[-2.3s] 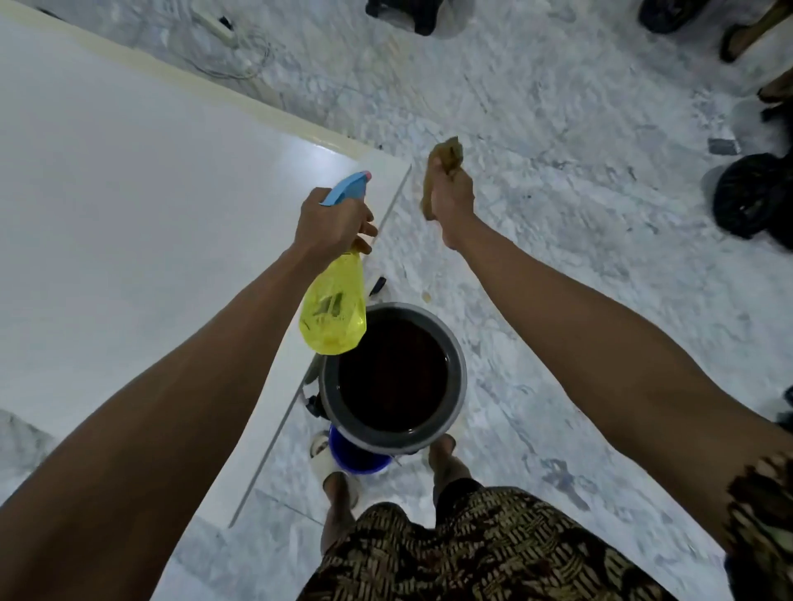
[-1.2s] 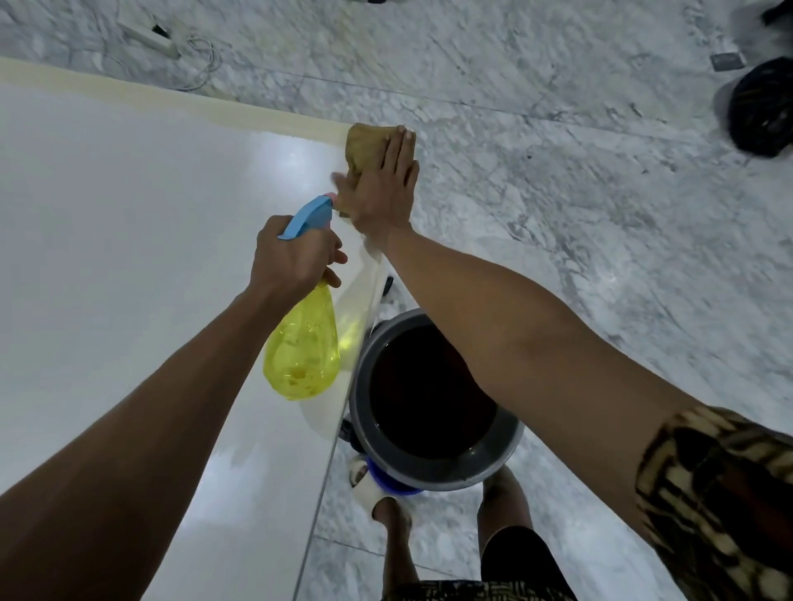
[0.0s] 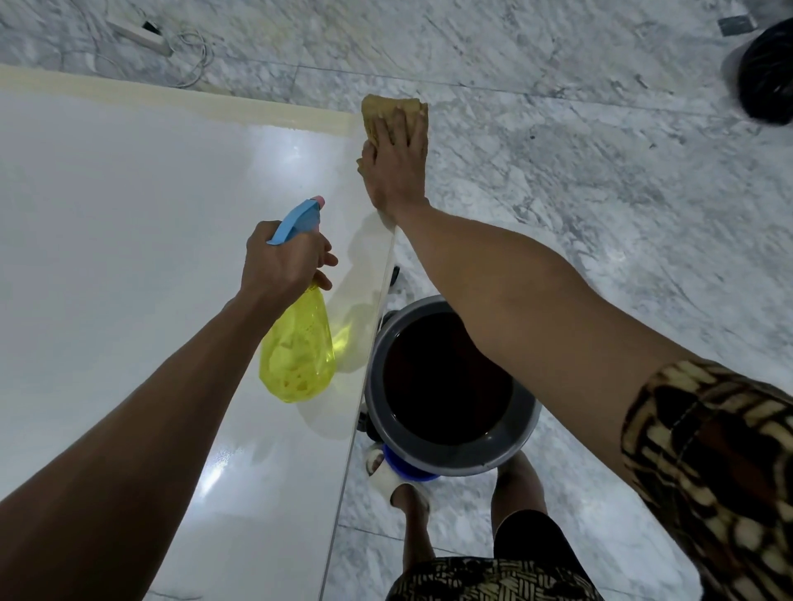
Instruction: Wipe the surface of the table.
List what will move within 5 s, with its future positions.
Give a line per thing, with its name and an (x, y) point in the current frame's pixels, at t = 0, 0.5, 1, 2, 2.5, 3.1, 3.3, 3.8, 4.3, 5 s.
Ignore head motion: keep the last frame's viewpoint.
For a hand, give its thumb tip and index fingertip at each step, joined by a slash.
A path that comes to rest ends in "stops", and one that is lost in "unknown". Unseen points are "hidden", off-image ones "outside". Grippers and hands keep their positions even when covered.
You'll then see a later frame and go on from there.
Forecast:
yellow spray bottle with blue trigger head: (300, 310) (294, 328) (267, 388) (276, 564) outside outside outside outside (757, 514) (625, 60)
folded brown cloth: (390, 128) (390, 154) (363, 254) (327, 394) (313, 535) outside outside outside outside outside
left hand: (317, 238)/(317, 215) (310, 259)/(311, 226) (297, 331)/(303, 292) (299, 524)/(281, 458) outside outside outside outside outside outside
right hand: (373, 143)/(382, 123) (379, 173)/(387, 152) (345, 280)/(352, 242) (278, 446)/(299, 395) (262, 592)/(280, 540) outside outside outside outside outside

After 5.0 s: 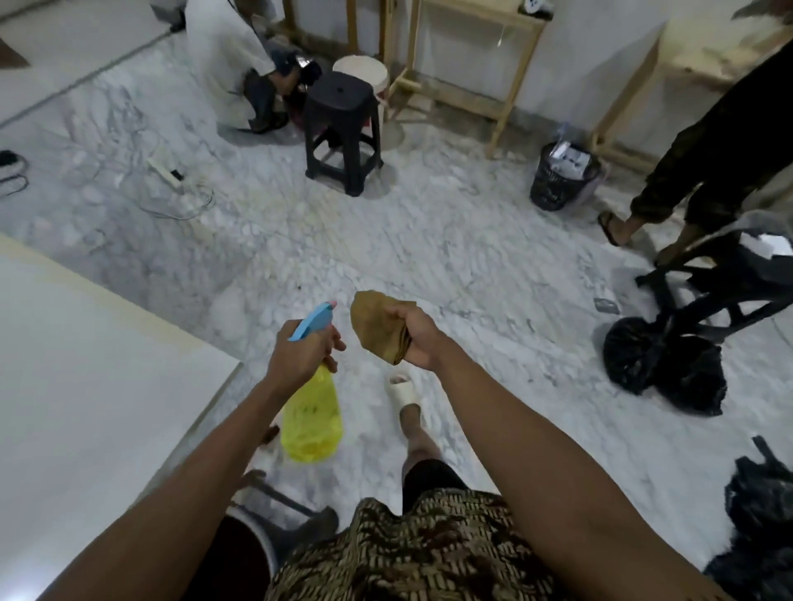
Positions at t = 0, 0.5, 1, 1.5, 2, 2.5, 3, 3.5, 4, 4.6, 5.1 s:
yellow spray bottle with blue trigger head: (312, 390) (238, 219) (136, 175) (15, 123) outside outside outside outside outside outside outside
folded brown cloth: (379, 325) (263, 174) (139, 117) (18, 73) outside outside outside outside outside outside outside
left hand: (323, 333)/(340, 323) (223, 187)/(235, 185) (111, 149)/(123, 145) outside/(7, 95) outside outside outside outside outside outside outside
right hand: (384, 309)/(374, 310) (262, 157)/(253, 169) (137, 100)/(128, 113) (15, 56)/(6, 70) outside outside outside outside outside outside outside

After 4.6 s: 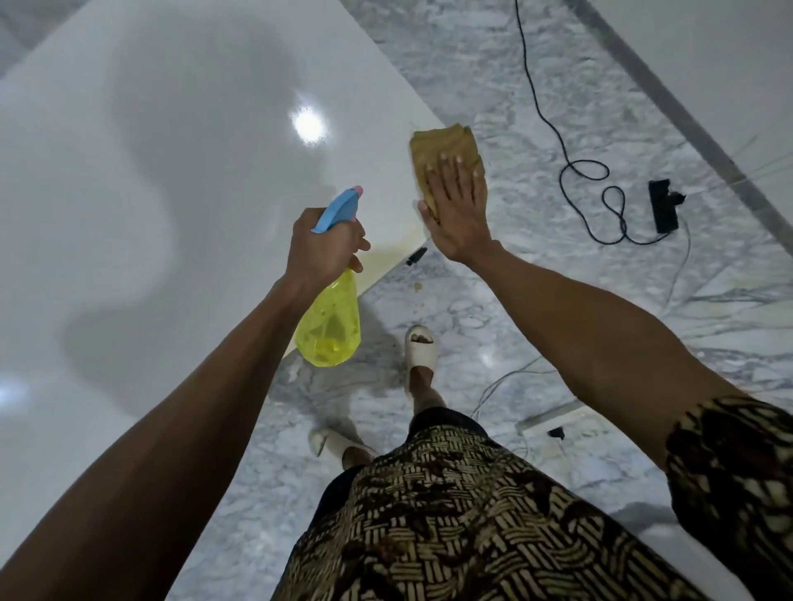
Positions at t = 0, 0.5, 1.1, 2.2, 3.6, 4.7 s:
yellow spray bottle with blue trigger head: (332, 288) (242, 375) (85, 553) outside outside outside
folded brown cloth: (447, 167) (387, 229) (243, 350) (148, 427) outside outside
left hand: (352, 228)/(364, 193) (253, 315)/(263, 279) (78, 501)/(85, 461) outside outside outside
right hand: (425, 201)/(435, 166) (360, 262)/(373, 228) (218, 382)/(233, 346) (122, 446)/(145, 417) outside outside

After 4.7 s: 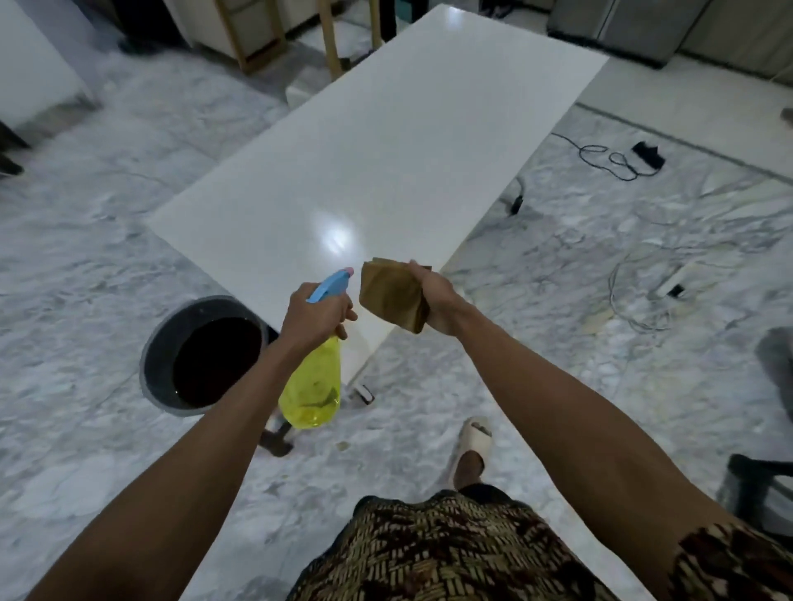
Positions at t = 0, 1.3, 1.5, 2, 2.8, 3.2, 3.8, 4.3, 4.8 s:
yellow spray bottle with blue trigger head: (317, 357) (577, 67) (588, 57) (612, 44) (584, 51) (581, 50) (578, 58) (566, 72) (530, 116)
folded brown cloth: (394, 294) (623, 45) (619, 32) (633, 44) (598, 58) (601, 51) (589, 63) (572, 84) (544, 119)
left hand: (340, 303)/(353, 288) (604, 36)/(608, 39) (607, 30)/(614, 24) (628, 18)/(623, 21) (597, 29)/(588, 40) (593, 28)/(584, 33) (594, 36)/(584, 45) (585, 50)/(578, 56) (551, 96)/(544, 101)
right hand: (409, 263)/(384, 268) (650, 29)/(626, 32) (642, 17)/(617, 25) (655, 26)/(633, 39) (578, 58)/(601, 51) (598, 50)/(594, 59) (582, 75)/(585, 69) (563, 97)/(567, 90) (536, 127)/(540, 121)

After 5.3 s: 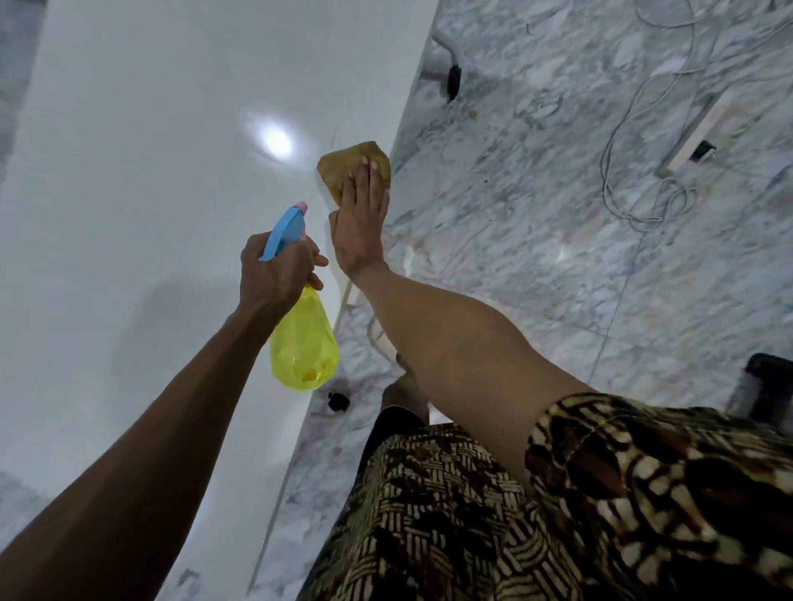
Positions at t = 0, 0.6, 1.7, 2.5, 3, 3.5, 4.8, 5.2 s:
yellow spray bottle with blue trigger head: (300, 306) (225, 487) outside outside outside outside outside outside
folded brown cloth: (354, 175) (298, 351) (238, 546) outside outside outside outside outside
left hand: (309, 243)/(310, 225) (235, 442)/(245, 412) outside outside outside outside outside outside
right hand: (340, 212)/(352, 173) (287, 388)/(295, 352) (234, 577)/(242, 545) outside outside outside outside outside

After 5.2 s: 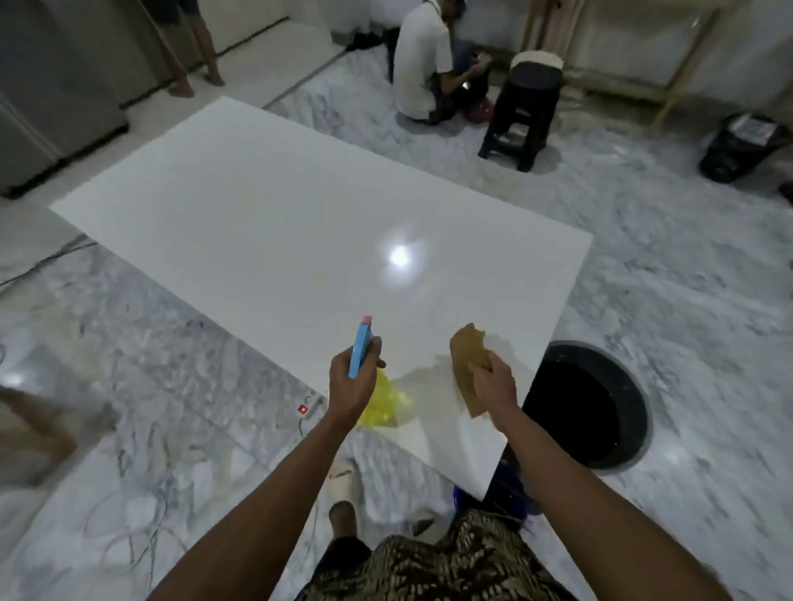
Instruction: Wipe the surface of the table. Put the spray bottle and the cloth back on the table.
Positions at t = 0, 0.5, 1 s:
yellow spray bottle with blue trigger head: (373, 382) (371, 336) (372, 337)
folded brown cloth: (470, 368) (443, 393) (440, 391)
left hand: (375, 342)/(380, 355) (381, 316)/(385, 323) (389, 331)/(384, 310)
right hand: (472, 365)/(476, 354) (439, 418)/(425, 404) (427, 401)/(423, 395)

